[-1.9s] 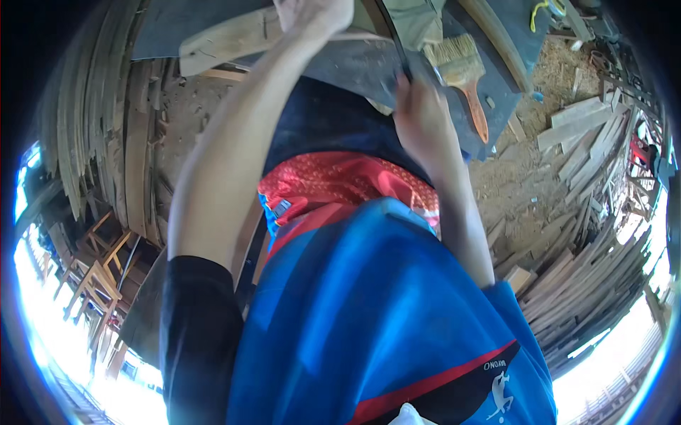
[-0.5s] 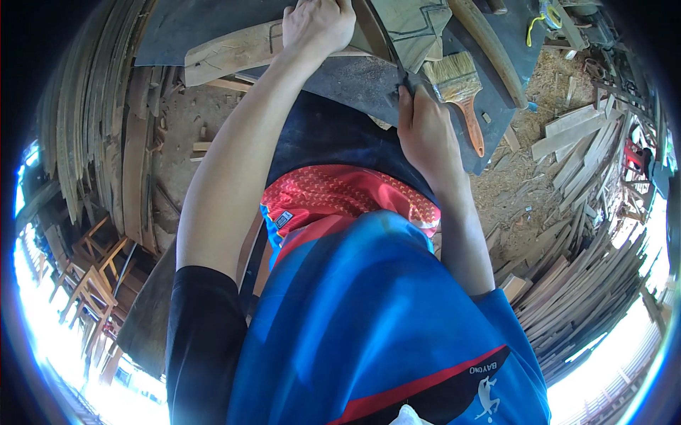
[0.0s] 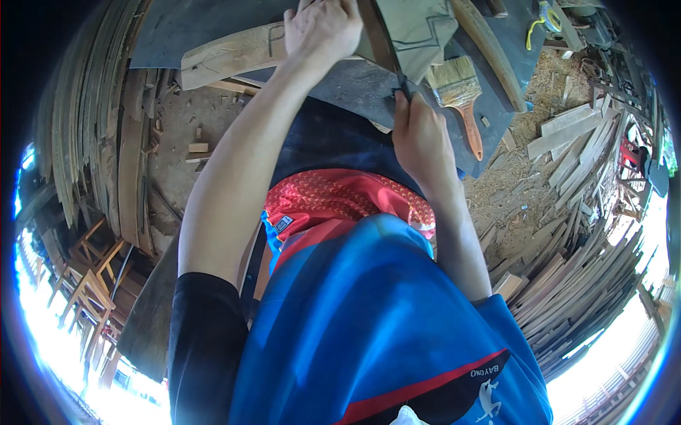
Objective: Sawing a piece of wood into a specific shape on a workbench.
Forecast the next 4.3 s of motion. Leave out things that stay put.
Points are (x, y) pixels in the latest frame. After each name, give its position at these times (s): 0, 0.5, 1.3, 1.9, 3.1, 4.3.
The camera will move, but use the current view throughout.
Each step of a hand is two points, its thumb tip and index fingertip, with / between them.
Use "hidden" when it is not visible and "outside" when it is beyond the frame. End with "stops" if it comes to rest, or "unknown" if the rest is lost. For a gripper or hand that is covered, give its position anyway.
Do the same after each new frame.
hand saw with narrow blade and black handle: (398, 68) (416, 70) (405, 63) (404, 59) (409, 97) (420, 81)
angular wood block with drawn outline: (404, 30) (416, 33) (404, 24) (406, 33) (412, 37) (427, 44)
right hand: (398, 97)/(406, 114) (411, 97)/(418, 118) (407, 90)/(415, 109) (402, 83)/(410, 103) (406, 121)/(408, 140) (411, 101)/(415, 121)

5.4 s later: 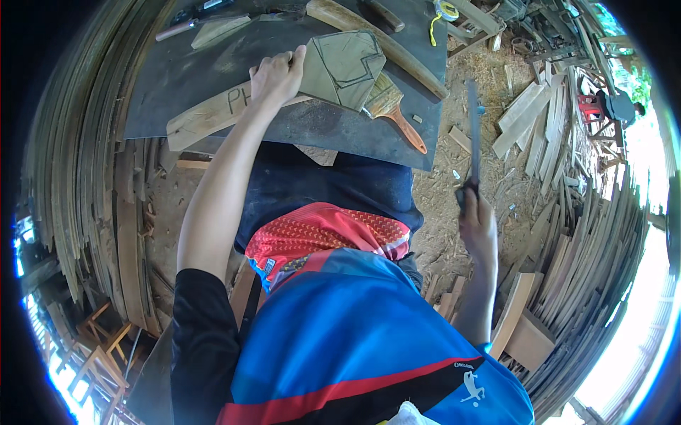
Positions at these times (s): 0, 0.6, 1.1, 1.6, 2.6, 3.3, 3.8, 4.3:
hand saw with narrow blade and black handle: (475, 161) (415, 104) (375, 117) (364, 136) (373, 118) (332, 91) stops
angular wood block with drawn outline: (338, 70) (334, 76) (286, 82) (282, 79) (278, 88) (302, 86) (302, 84) (305, 80)
left hand: (301, 48)/(289, 64) (351, 107)/(351, 117) (257, 105)/(259, 103) (259, 114)/(248, 106) (265, 43)/(260, 48) (274, 37)/(268, 64) (272, 36)/(269, 62) (275, 32)/(267, 57)
right hand: (469, 193)/(458, 201) (416, 151)/(419, 133) (406, 146)/(414, 155) (389, 160)/(399, 161) (394, 147)/(401, 152) (340, 113)/(356, 121) (334, 114)/(350, 120) (334, 111)/(349, 123)

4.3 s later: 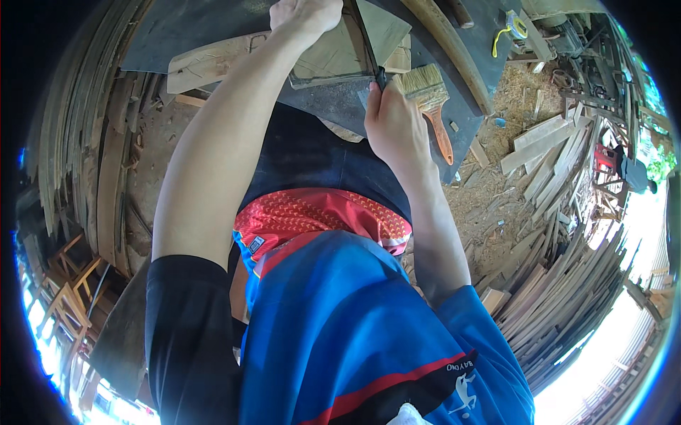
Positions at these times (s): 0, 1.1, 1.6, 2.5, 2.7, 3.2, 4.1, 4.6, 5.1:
hand saw with narrow blade and black handle: (376, 62) (370, 57) (365, 64) (370, 89) (357, 71) (359, 89) (362, 124) (364, 118) (363, 78)
angular wood block with drawn outline: (346, 42) (344, 39) (344, 37) (336, 36) (335, 38) (325, 38) (321, 41) (321, 36) (321, 32)
left hand: outside/(311, 6) outside outside outside outside outside outside unknown
right hand: (373, 88)/(384, 106) (364, 76)/(369, 96) (362, 91)/(368, 112) (364, 114)/(367, 132) (348, 96)/(358, 114) (352, 121)/(360, 135) (357, 155)/(360, 169) (353, 154)/(359, 160) (345, 126)/(358, 130)

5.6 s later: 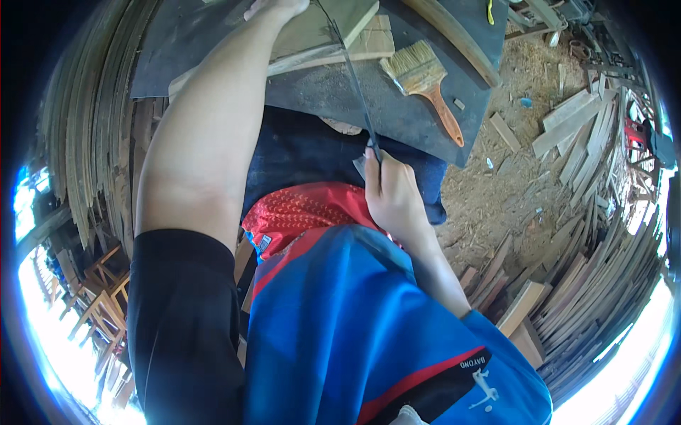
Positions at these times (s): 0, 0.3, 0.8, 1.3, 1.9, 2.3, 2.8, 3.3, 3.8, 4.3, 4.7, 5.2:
hand saw with narrow blade and black handle: (367, 117) (356, 82) (365, 89) (376, 61) outside outside outside outside (362, 6) (365, 87) (365, 86) (358, 67)
angular wood block with drawn outline: (315, 30) (321, 30) (319, 33) (313, 19) outside outside outside outside outside (328, 28) (324, 37) (323, 36)
left hand: outside outside (328, 66)/(294, 11) (302, 49)/(316, 12) outside outside outside outside outside (338, 65)/(325, 31) outside/(281, 14) outside
right hand: (357, 149)/(365, 151) (349, 124)/(358, 123) (367, 123)/(375, 138) (374, 95)/(384, 95) (306, 14)/(328, 34) outside/(334, 16) (321, 20)/(339, 33) (335, 7)/(343, 37) (358, 37)/(366, 49) (363, 120)/(369, 130) (363, 110)/(371, 128) (350, 96)/(362, 115)

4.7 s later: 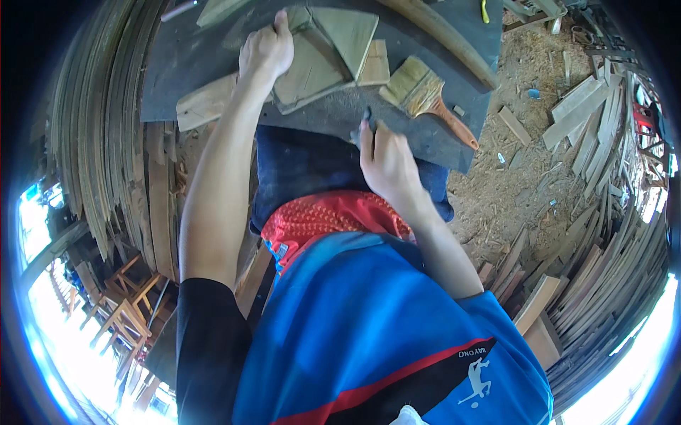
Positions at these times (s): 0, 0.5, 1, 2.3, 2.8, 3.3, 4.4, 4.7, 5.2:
hand saw with narrow blade and black handle: (363, 101) (353, 83) (363, 103) (367, 76) (377, 129) (369, 98) (369, 106) (371, 121) (366, 85)
angular wood block with drawn outline: (319, 53) (319, 52) (341, 63) (338, 45) (341, 52) (345, 53) (345, 52) (345, 53) (336, 60)
left hand: (282, 13)/(275, 33) (283, 9)/(274, 13) (298, 13)/(286, 23) outside/(300, 13) outside/(299, 17) outside/(305, 15) outside/(307, 16) outside/(301, 11) outside/(298, 7)
right hand: (363, 126)/(372, 141) (349, 113)/(363, 130) (363, 135)/(374, 151) (361, 108)/(374, 120) (367, 167)/(372, 149) (370, 140)/(372, 124) (365, 150)/(370, 138) (365, 159)/(368, 145) (363, 135)/(368, 128)

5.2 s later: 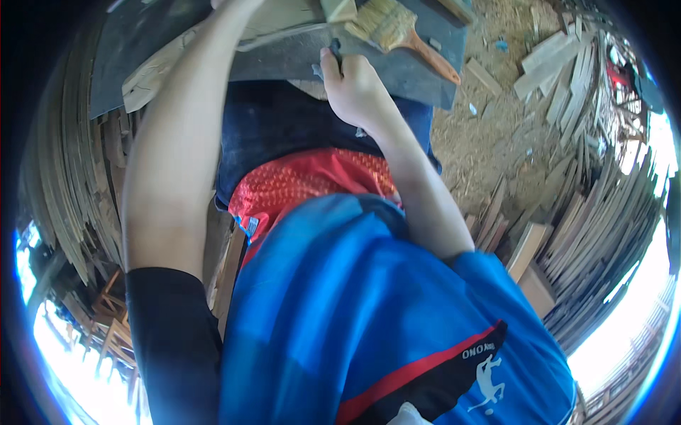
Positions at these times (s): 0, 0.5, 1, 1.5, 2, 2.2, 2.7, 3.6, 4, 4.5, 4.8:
hand saw with narrow blade and black handle: (331, 34) (346, 59) (383, 145) (396, 67) (381, 46) (398, 25) (425, 36) (400, 41) (403, 46) (349, 20) (340, 13)
angular wood block with drawn outline: (296, 15) (300, 17) (298, 10) (296, 8) (300, 9) (298, 7) outside outside outside outside (291, 8)
right hand: (331, 85)/(335, 80) (336, 96)/(339, 99) (389, 193)/(387, 177) (407, 102)/(421, 119) (391, 76)/(400, 83) (398, 57)/(405, 73) (428, 62)/(425, 77) (412, 70)/(417, 84) (414, 79)/(420, 89) (363, 53)/(380, 58) (360, 43)/(376, 48)

